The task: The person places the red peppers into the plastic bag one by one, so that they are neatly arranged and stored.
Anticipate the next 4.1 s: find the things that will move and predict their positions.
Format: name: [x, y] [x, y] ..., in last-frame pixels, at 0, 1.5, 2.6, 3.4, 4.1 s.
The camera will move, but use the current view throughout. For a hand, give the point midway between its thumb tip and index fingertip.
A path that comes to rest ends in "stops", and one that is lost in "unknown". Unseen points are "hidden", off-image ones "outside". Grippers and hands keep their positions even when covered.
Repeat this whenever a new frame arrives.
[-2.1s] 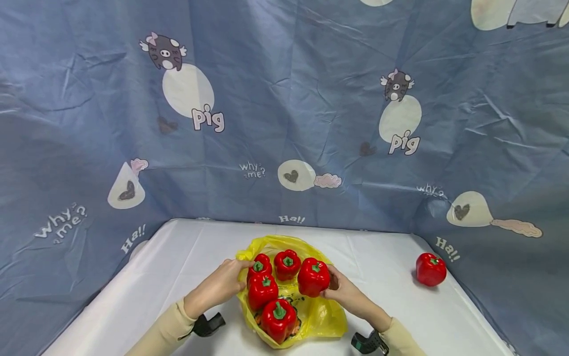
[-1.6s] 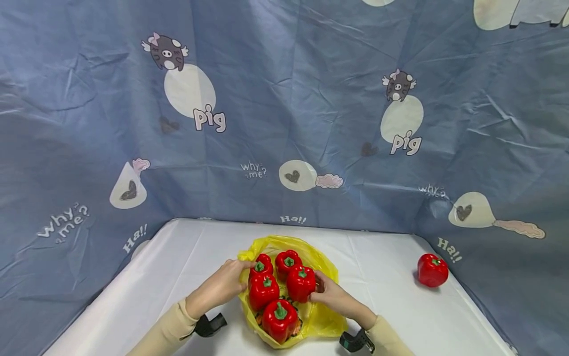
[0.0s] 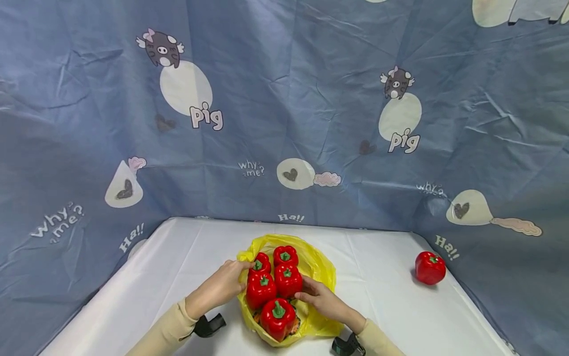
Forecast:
right hand: [286, 283] [302, 270] [336, 247] [397, 229] [440, 233]

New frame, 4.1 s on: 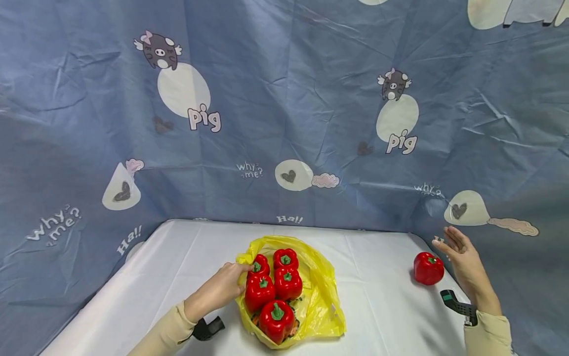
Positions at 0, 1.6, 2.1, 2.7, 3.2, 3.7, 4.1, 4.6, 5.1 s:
red bell pepper: [429, 269] hidden hidden [408, 258] [383, 250] [368, 248] [360, 249] [347, 257] [337, 267]

